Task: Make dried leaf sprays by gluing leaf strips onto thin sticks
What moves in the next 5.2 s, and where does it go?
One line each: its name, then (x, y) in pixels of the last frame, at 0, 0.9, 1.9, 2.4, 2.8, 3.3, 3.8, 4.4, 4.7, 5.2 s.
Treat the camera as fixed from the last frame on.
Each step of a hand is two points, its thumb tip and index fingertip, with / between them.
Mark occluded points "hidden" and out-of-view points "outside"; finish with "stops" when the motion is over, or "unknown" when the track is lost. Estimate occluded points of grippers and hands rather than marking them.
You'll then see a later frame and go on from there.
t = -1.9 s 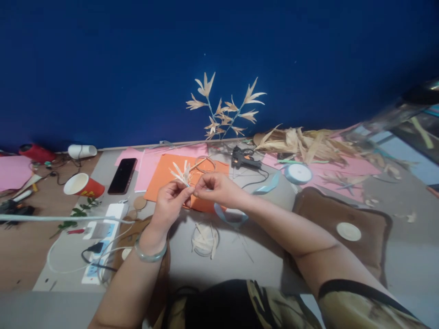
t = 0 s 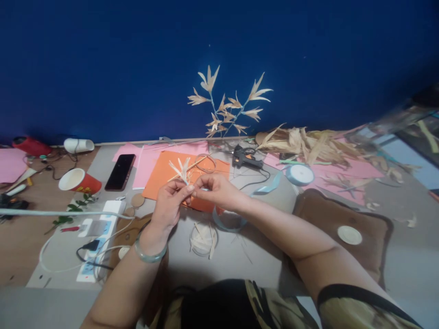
light blue ribbon strand: (226, 226) (229, 224) (230, 224) (233, 229) (234, 228) (234, 230) (234, 231) (232, 225) stops
left hand: (194, 186)/(187, 191) (191, 186)/(189, 193) (191, 186)/(189, 192) (192, 184)/(191, 190) (196, 187)/(193, 192) (197, 189)/(197, 192) (198, 188)/(197, 192) (196, 185)/(196, 188) (196, 186)/(195, 189) (198, 186)/(198, 190)
right hand: (189, 192)/(193, 195) (192, 192)/(194, 193) (192, 192)/(194, 192) (194, 189)/(198, 191) (200, 193)/(199, 193) (199, 197)/(201, 195) (199, 195)/(199, 194) stops

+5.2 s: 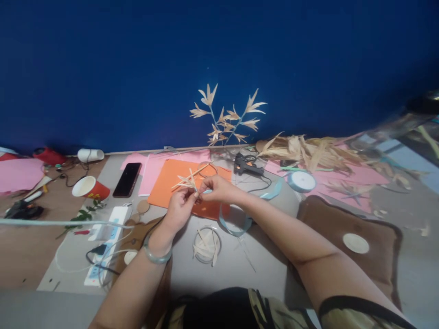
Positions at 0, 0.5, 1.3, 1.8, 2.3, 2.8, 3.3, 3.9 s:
right hand: (201, 198)/(200, 198) (198, 199)/(200, 197) (199, 198)/(201, 198) (197, 197)/(199, 197) (197, 197)/(200, 196) (198, 200)/(201, 198) (199, 199)/(203, 198) (249, 173)/(248, 165)

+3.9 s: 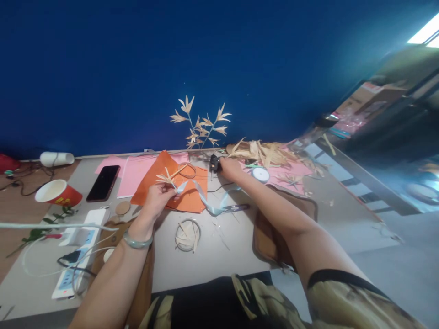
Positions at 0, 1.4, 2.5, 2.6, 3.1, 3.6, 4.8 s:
dried leaf spray on a thin stick: (168, 180) (165, 179) (180, 189) (181, 189) (180, 188) (173, 184) (169, 185)
light blue ribbon strand: (213, 210) (231, 184) (227, 185) (227, 186) (227, 185) (233, 179) (225, 181)
black hot glue gun: (216, 164) (202, 192) (201, 182) (201, 182) (205, 179) (210, 185) (204, 199)
left hand: (181, 190)/(176, 188) (178, 187)/(178, 188) (191, 199)/(191, 197) (192, 198)/(191, 197) (193, 196)/(192, 195) (186, 192)/(184, 192) (182, 190)/(182, 188)
right hand: (221, 170)/(220, 163) (202, 199)/(201, 200) (194, 193)/(192, 199) (193, 194)/(193, 198) (194, 191)/(196, 194) (204, 192)/(203, 190) (208, 203)/(208, 202)

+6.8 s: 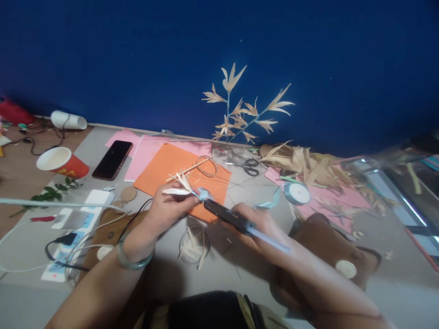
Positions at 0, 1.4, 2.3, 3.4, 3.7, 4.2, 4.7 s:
light blue ribbon strand: (266, 205) (268, 205) (229, 230) (264, 210) (261, 212) stops
black hot glue gun: (227, 216) (227, 215) (228, 158) (237, 162) stops
right hand: (232, 225)/(235, 225) (230, 223)/(235, 225) (235, 168)/(235, 159) (206, 202)/(203, 201) stops

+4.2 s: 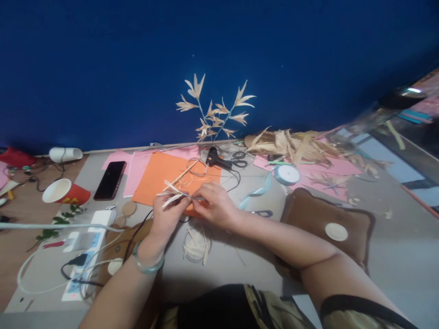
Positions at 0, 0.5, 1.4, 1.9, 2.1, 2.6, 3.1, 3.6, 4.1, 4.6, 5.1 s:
dried leaf spray on a thin stick: (174, 193) (173, 194) (175, 186) (178, 185) (177, 185) (181, 180) (182, 182) (184, 182) (179, 186) stops
light blue ribbon strand: (246, 200) (246, 201) (245, 198) (246, 199) (245, 200) (246, 198) (248, 197) (230, 214) stops
right hand: (194, 200)/(192, 201) (195, 200)/(194, 201) (191, 199)/(194, 199) (194, 200)/(193, 202) (194, 201)/(193, 202) (191, 198)/(193, 200) (193, 202)/(194, 201) (199, 199)/(199, 200) (201, 201)/(202, 201) (199, 199)/(199, 198) (200, 198)/(201, 196)

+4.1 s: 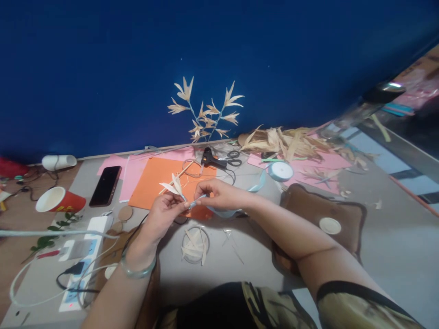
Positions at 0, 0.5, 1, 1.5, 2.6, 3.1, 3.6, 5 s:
dried leaf spray on a thin stick: (175, 188) (172, 189) (174, 187) (172, 185) (166, 185) (164, 185) (165, 186) (161, 194)
light blue ribbon strand: (225, 213) (226, 213) (225, 211) (232, 200) (232, 202) (238, 200) (231, 198) (218, 189)
small dark thread snips: (252, 216) (252, 216) (252, 216) (252, 216) (251, 219) (210, 204) (200, 195) (206, 206)
left hand: (192, 202)/(185, 202) (192, 200)/(187, 202) (190, 200)/(183, 201) (189, 198)/(182, 199) (185, 197)/(177, 194) (187, 195)/(180, 196) (187, 194)/(184, 196) (182, 194)/(183, 194)
right hand: (197, 202)/(198, 201) (195, 200)/(195, 199) (196, 198)/(197, 197) (202, 184)/(204, 183) (256, 216)/(249, 212) (194, 205)/(195, 202) (184, 199)/(192, 197) (208, 198)/(212, 209)

